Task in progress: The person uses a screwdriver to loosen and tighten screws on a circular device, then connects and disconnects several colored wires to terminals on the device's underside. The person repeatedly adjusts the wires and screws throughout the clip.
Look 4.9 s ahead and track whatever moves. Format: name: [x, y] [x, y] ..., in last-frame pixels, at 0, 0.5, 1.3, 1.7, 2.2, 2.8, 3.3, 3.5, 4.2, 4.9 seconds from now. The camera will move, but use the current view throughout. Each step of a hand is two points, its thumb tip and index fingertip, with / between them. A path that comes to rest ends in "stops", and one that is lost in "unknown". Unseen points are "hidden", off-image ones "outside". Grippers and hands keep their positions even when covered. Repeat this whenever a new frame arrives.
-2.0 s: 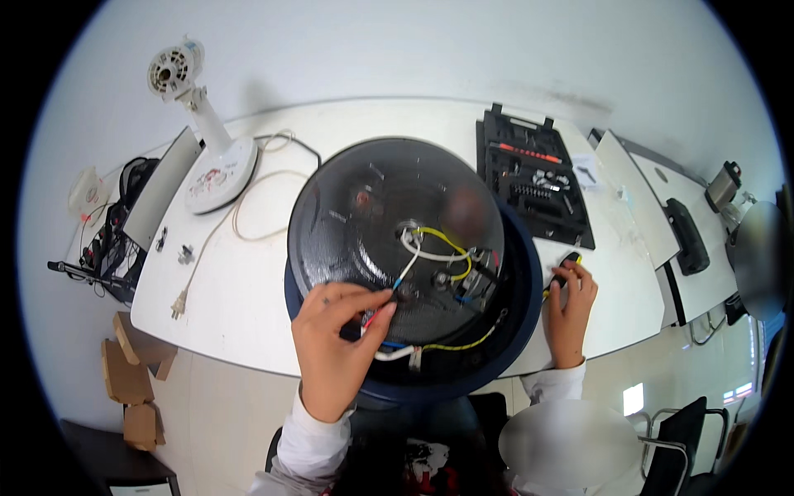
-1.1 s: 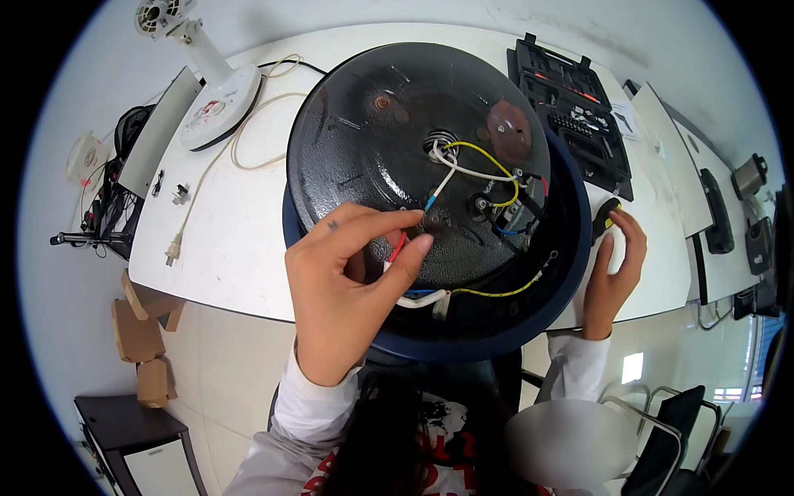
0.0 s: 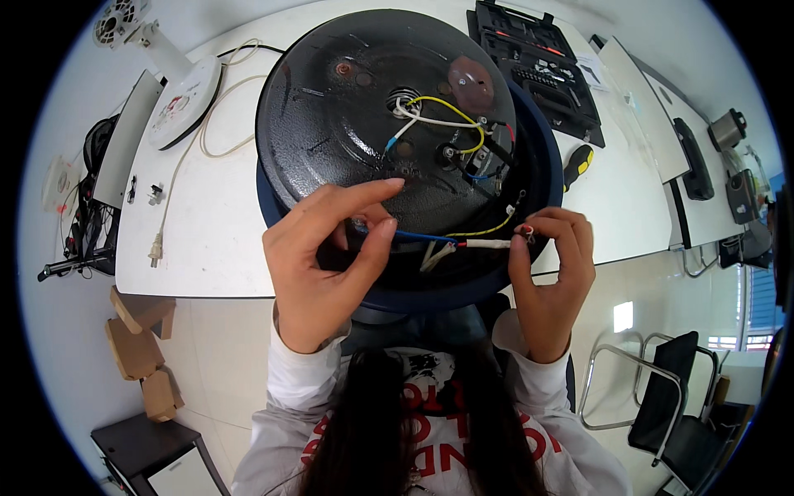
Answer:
dark round metal cooker pot: [386, 122] [386, 122] [386, 122] [385, 129] [371, 120] [382, 115] [396, 120] stops
bundle of red, blue and yellow power wires: [462, 242] [459, 237] [472, 226] [472, 228] [472, 227] [468, 226] [466, 227] [471, 231] [495, 220] [444, 230]
left hand: [377, 225]/[388, 182] [377, 216]/[378, 176] [335, 196]/[325, 164] [301, 125]/[262, 111] [285, 96]/[265, 84] [344, 10]/[351, 7] [394, 14]/[396, 12] [407, 23]/[412, 23] [462, 265]/[485, 187] [407, 215]/[419, 171]
right hand: [513, 242]/[525, 231] [519, 225]/[521, 216] [508, 229]/[495, 222] [507, 232]/[498, 227] [504, 229]/[498, 225] [505, 227]/[497, 221] [506, 232]/[496, 223] [505, 233]/[495, 222] [500, 241]/[491, 220] [489, 167]/[489, 153]

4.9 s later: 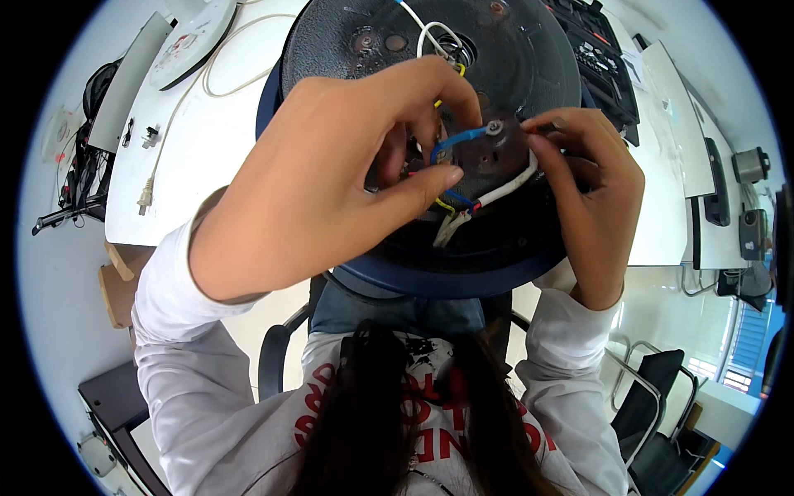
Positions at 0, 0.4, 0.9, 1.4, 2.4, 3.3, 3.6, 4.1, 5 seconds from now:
bundle of red, blue and yellow power wires: [474, 203] [475, 208] [481, 215] [488, 216] [476, 219] [487, 217] [488, 216] [475, 219] [495, 209]
small metal screw: hidden hidden hidden hidden [631, 135] [637, 123] [495, 171] [516, 176] [507, 153]
left hand: [435, 179]/[459, 128] [393, 228]/[413, 216] [396, 219]/[431, 204] [418, 217]/[456, 175] [422, 231]/[462, 175] [425, 229]/[468, 174] [430, 222]/[474, 167] [401, 225]/[415, 157] [350, 34]/outside
right hand: [532, 140]/[536, 124] [540, 153]/[543, 139] [540, 175]/[538, 163] [535, 176]/[528, 162] [633, 140]/[633, 136] [635, 130]/[639, 125] [516, 185]/[518, 162] [523, 186]/[526, 165] [511, 174]/[516, 147]

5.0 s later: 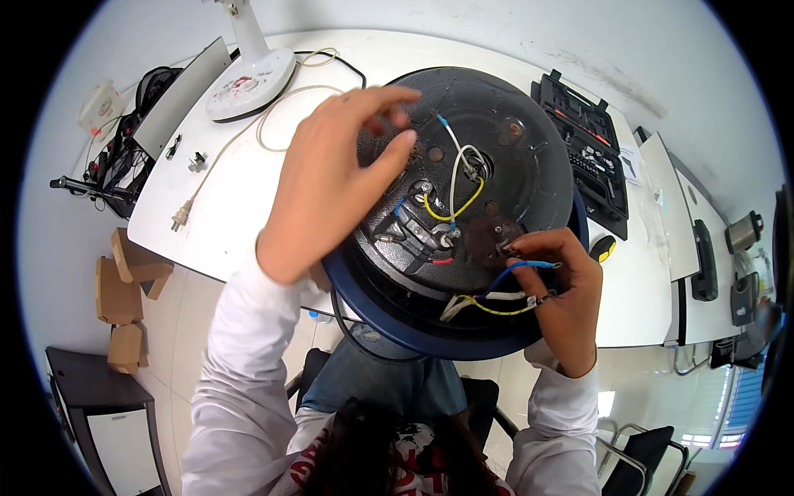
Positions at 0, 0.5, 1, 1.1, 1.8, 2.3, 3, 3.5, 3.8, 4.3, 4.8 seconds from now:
white wire with blue-sleeved terminal: [454, 139] [437, 159] [464, 184] [463, 186] [468, 196] [470, 199] [483, 194] [488, 200] [491, 202] [498, 201] [498, 198]
small metal screw: [507, 250] [505, 249] [502, 252] [501, 252] [502, 251] [496, 251] [493, 240] [493, 241] [494, 241] [505, 236] [503, 231]
left hand: [410, 144]/[416, 111] [408, 158]/[414, 143] [434, 189]/[439, 176] [447, 203]/[451, 190] [448, 200]/[458, 184] [460, 227]/[456, 185] [476, 225]/[456, 203] [481, 235]/[465, 205] [473, 235]/[469, 201] [483, 231]/[475, 200] [485, 228]/[475, 200]
right hand: [509, 266]/[516, 246] [504, 264]/[514, 245] [502, 264]/[513, 247] [502, 263]/[512, 247] [509, 267]/[513, 249] [504, 264]/[508, 248] [502, 254]/[511, 240] [501, 257]/[510, 242] [502, 257]/[508, 239] [508, 250]/[510, 230] [508, 247]/[511, 230]

